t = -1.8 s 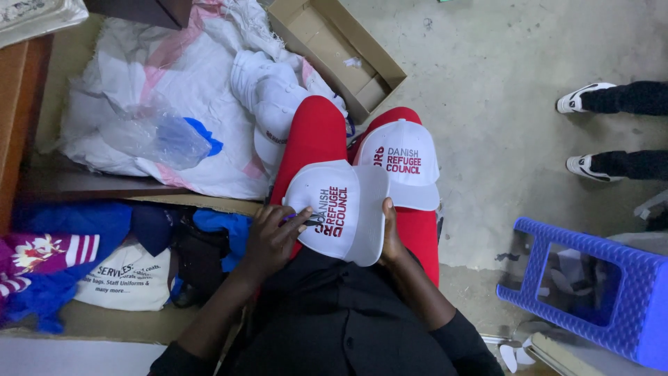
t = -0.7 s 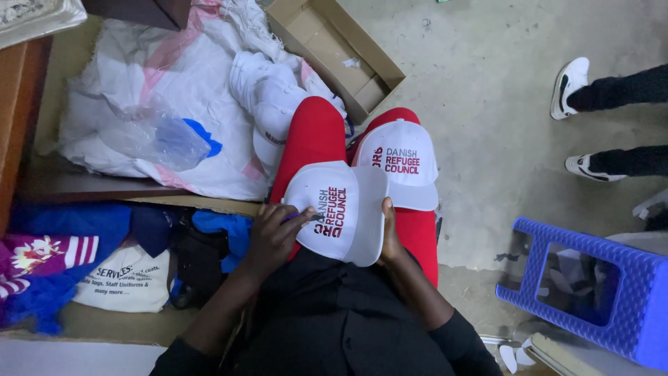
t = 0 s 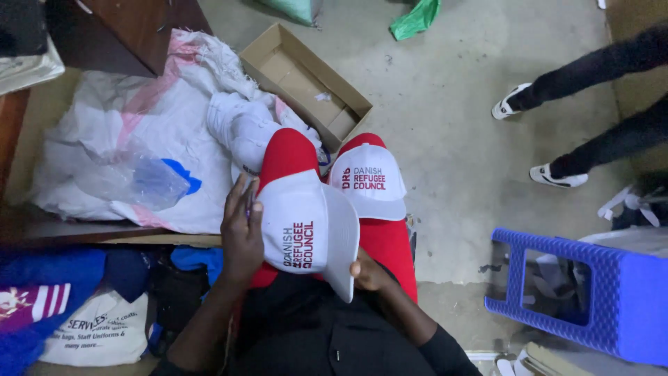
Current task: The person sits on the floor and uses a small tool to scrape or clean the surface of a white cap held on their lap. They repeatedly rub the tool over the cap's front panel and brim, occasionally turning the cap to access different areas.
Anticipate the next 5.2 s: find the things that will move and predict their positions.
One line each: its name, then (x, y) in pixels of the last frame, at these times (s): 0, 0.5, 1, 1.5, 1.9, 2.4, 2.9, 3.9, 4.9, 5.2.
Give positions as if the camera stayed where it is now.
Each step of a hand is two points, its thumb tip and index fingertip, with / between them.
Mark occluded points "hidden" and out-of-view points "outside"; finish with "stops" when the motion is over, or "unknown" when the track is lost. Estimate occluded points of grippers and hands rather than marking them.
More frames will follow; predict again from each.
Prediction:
white cap with red lettering: (303, 230) (172, 254) (200, 301) stops
white cap with red lettering: (367, 182) (367, 182) (362, 177) (345, 197) (345, 205) (328, 196) (331, 201) (347, 198) (318, 203) (316, 203)
small purple thread snips: (249, 198) (141, 235) (218, 200) (289, 184) (291, 202) (334, 253) (263, 234) (309, 256) (340, 241) (301, 228)
left hand: (262, 204)/(262, 181) (147, 237)/(147, 236) (220, 200)/(226, 197) (294, 181)/(303, 170) (294, 199)/(304, 192) (358, 273)/(344, 222) (288, 230)/(283, 218) (325, 258)/(322, 239) (353, 255)/(348, 208) (308, 239)/(309, 209)
right hand: (353, 271)/(327, 231) (377, 223)/(352, 227) (385, 206)/(378, 208) (378, 237)/(370, 219) (386, 247)/(359, 218) (365, 229)/(346, 196) (374, 177)/(378, 171) (383, 188)/(331, 174) (363, 230)/(335, 217) (354, 248)/(336, 217)

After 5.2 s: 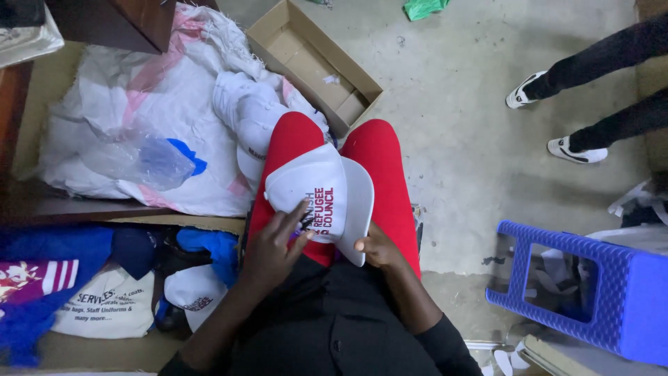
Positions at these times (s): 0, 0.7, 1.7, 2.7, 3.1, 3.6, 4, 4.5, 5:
left hand: (311, 235)/(313, 205) (309, 240)/(311, 221) stops
right hand: (357, 245)/(340, 213) (355, 236)/(330, 215) (349, 233)/(330, 215) (358, 226)/(334, 215) (359, 227)/(334, 217) (354, 227)/(337, 213) (358, 229)/(341, 212) (357, 228)/(337, 212) (356, 219)/(335, 210)

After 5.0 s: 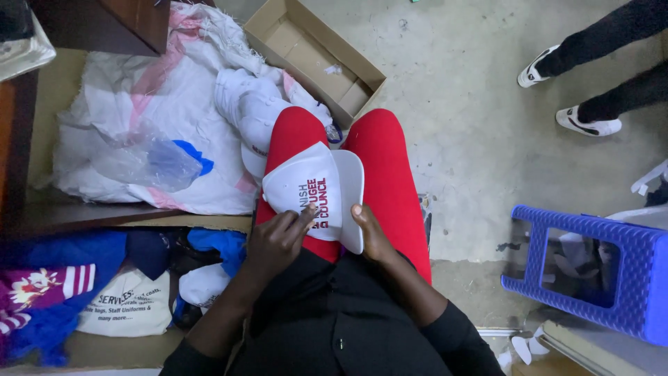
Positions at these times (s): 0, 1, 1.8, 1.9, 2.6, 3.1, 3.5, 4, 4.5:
left hand: (309, 223)/(311, 211) (321, 229)/(318, 210) stops
right hand: (357, 206)/(336, 198) (355, 201)/(339, 196) (359, 195)/(344, 189) (360, 195)/(344, 189) (358, 192)/(343, 187) (359, 196)/(343, 192) (363, 193)/(344, 191) (358, 196)/(342, 192) (364, 196)/(344, 192)

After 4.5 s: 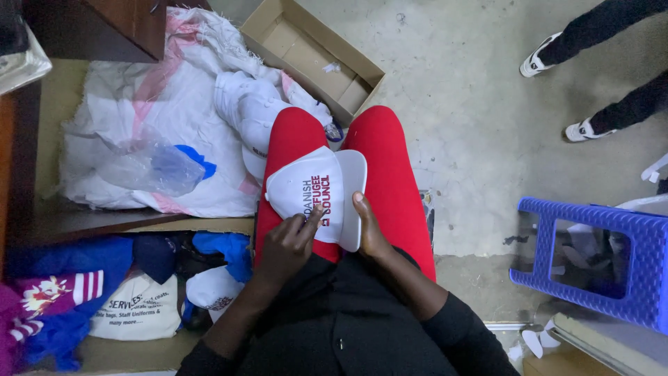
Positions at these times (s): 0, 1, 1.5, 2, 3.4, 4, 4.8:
small purple thread snips: (312, 222) (289, 219) (294, 220) stops
left hand: (317, 224)/(321, 210) (293, 223)/(294, 205) (297, 223)/(298, 206) (298, 220)/(300, 206) stops
right hand: (364, 192)/(344, 189) (365, 186)/(333, 187) (370, 174)/(333, 177) (368, 171)/(333, 178) (369, 179)/(332, 186) stops

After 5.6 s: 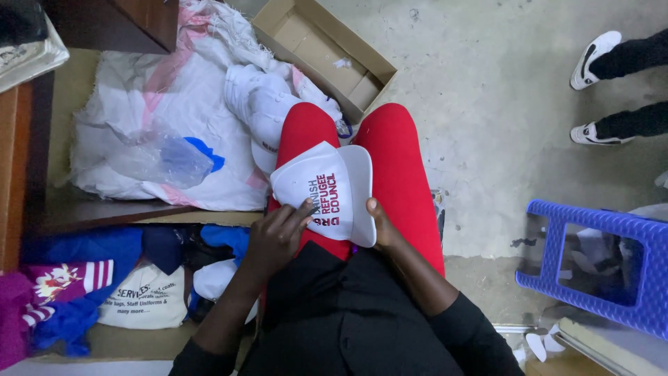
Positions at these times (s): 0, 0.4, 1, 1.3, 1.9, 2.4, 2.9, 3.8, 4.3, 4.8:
right hand: (375, 199)/(343, 194) (374, 204)/(346, 200) (372, 207)/(347, 195) (374, 207)/(347, 195) (375, 208)/(350, 194) (380, 203)/(351, 201) (382, 205)/(350, 203) (380, 226)/(344, 210) (382, 232)/(350, 200) (381, 234)/(342, 218)

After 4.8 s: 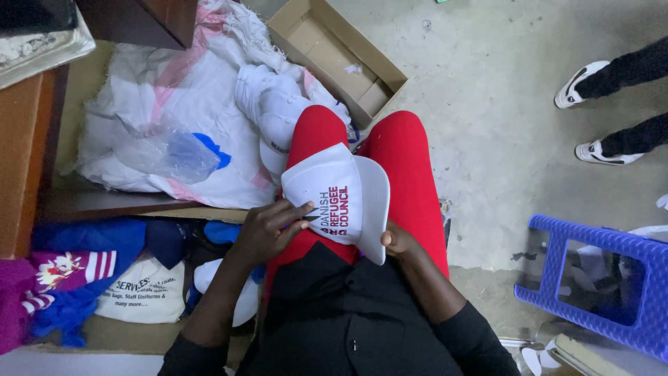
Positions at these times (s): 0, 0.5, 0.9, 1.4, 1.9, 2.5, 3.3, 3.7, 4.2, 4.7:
right hand: (386, 237)/(347, 219) (387, 245)/(350, 224) (387, 243)/(351, 224) (383, 254)/(351, 217) (381, 263)/(349, 234) (375, 259)/(343, 224) (383, 260)/(353, 209) (383, 264)/(350, 215) stops

